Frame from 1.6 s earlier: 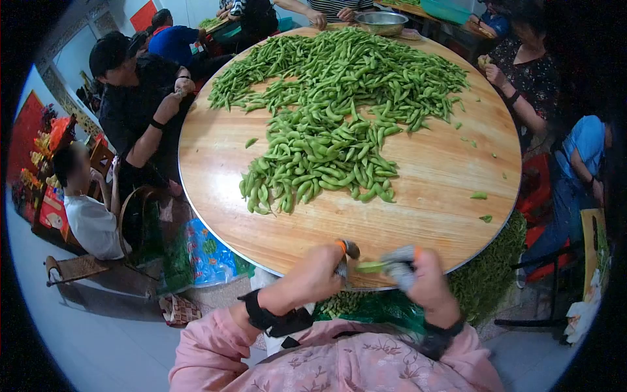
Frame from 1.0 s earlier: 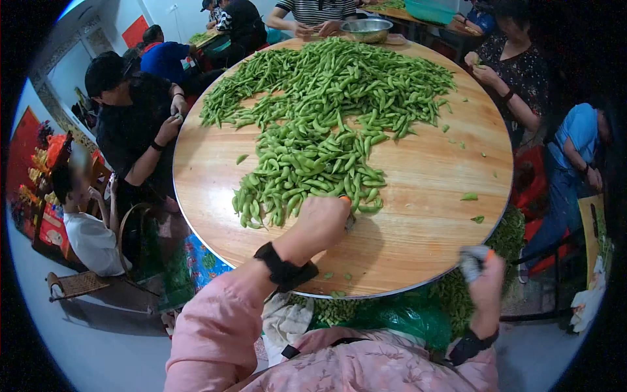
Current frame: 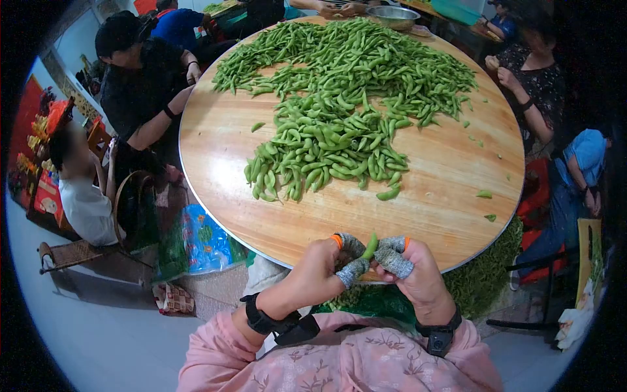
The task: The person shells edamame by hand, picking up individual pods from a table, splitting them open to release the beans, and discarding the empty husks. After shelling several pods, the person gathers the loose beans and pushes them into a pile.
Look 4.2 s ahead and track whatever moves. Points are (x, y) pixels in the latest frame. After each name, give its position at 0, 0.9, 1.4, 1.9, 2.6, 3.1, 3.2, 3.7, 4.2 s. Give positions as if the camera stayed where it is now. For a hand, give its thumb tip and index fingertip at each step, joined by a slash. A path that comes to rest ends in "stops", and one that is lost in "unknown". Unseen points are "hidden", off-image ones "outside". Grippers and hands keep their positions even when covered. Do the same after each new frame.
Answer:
green edamame pod: (370, 247) (371, 251) (368, 265) (360, 259) (364, 259) (367, 263) (366, 265) (363, 272) (446, 270)
left hand: (362, 267)/(364, 258) (360, 267)/(363, 267) (358, 268)/(357, 278) (355, 270)/(359, 269) (351, 279)/(357, 259) (342, 284)/(357, 262) (344, 286)/(355, 266) (364, 287)/(363, 276) (362, 244)/(369, 230)
right hand: (381, 259)/(376, 258) (377, 258)/(372, 256) (372, 270)/(366, 264) (370, 260)/(371, 265) (375, 268)/(368, 260) (374, 268)/(367, 264) (374, 267)/(367, 265) (373, 278)/(368, 271) (463, 267)/(459, 257)

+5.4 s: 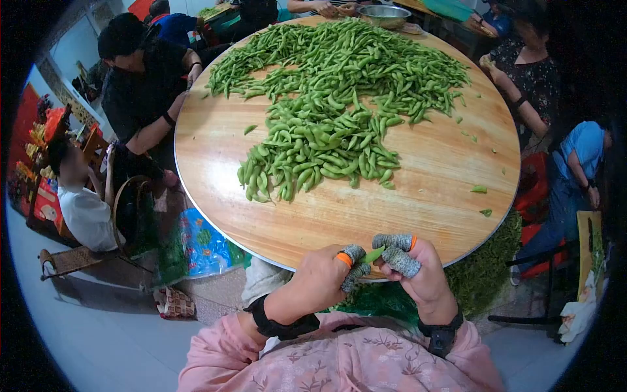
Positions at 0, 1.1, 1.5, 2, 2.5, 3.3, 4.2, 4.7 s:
green edamame pod: (372, 256) (373, 258) (367, 258) (367, 264) (400, 259) (453, 258) stops
green edamame pod: (386, 175) (386, 175) (386, 175) (386, 175) (386, 175) hidden (371, 249) (375, 255)
left hand: (354, 275)/(357, 260) (341, 282)/(353, 263) (355, 269)/(355, 271) (360, 264)/(360, 276) (347, 263)/(356, 253) (385, 214)/(388, 203) (365, 261)/(363, 261) (354, 275)/(364, 261)
right hand: (389, 252)/(378, 243) (387, 260)/(380, 263) (377, 264)/(373, 260) (377, 269)/(371, 265) (412, 259)/(407, 249) (403, 258)/(401, 237) (389, 255)/(387, 243) (382, 264)/(374, 259)

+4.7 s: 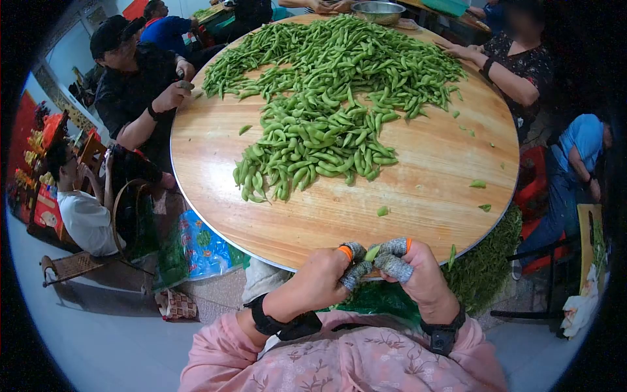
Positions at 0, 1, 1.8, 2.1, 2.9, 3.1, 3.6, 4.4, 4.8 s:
green edamame pod: hidden hidden hidden hidden (359, 203) (359, 203) (364, 206) (360, 239) (358, 260)
left hand: (351, 274)/(360, 259) (352, 279)/(359, 258) (352, 269)/(367, 260) (354, 273)/(367, 255) (340, 254)/(343, 244) (345, 227)/(346, 216) (353, 220)/(352, 216) (360, 259)/(363, 245) (344, 272)/(348, 257)
right hand: (379, 262)/(370, 258) (375, 259)/(374, 259) (387, 268)/(381, 261) (475, 228)/(472, 216) (411, 215)/(406, 206) (449, 223)/(448, 215) (400, 247)/(401, 228) (377, 254)/(368, 239) (375, 263)/(368, 251)

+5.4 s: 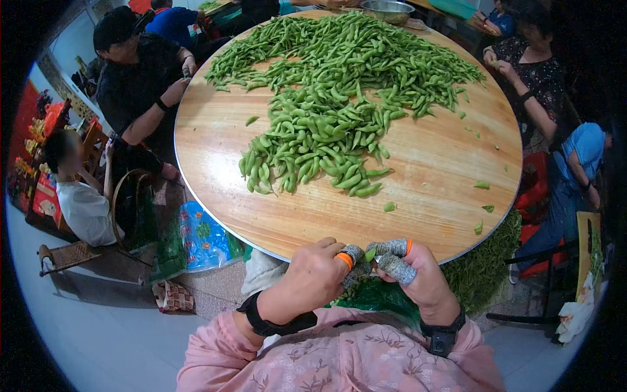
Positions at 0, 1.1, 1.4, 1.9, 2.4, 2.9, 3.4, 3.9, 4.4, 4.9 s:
green edamame pod: (369, 255) (370, 256) (371, 255) (483, 216) stops
green edamame pod: (368, 190) (368, 190) (368, 190) (373, 189) (386, 233) (382, 244) (378, 250) (377, 249) (370, 247) (394, 230)
left hand: (341, 275)/(354, 254) (363, 256)/(365, 263) (367, 261)/(364, 265) (357, 204)/(357, 194) (365, 253)/(372, 235) (359, 269)/(366, 250) (357, 271)/(362, 258) (367, 256)/(364, 260) (369, 254)/(368, 254) (331, 239)/(337, 215)
right hand: (381, 264)/(371, 254) (376, 262)/(370, 253) (378, 260)/(371, 254) (476, 236)/(477, 222) (403, 235)/(390, 223) (403, 248)/(391, 242) (391, 251)/(386, 248) (386, 253)/(381, 248) (380, 251)/(374, 248) (406, 231)/(404, 226)

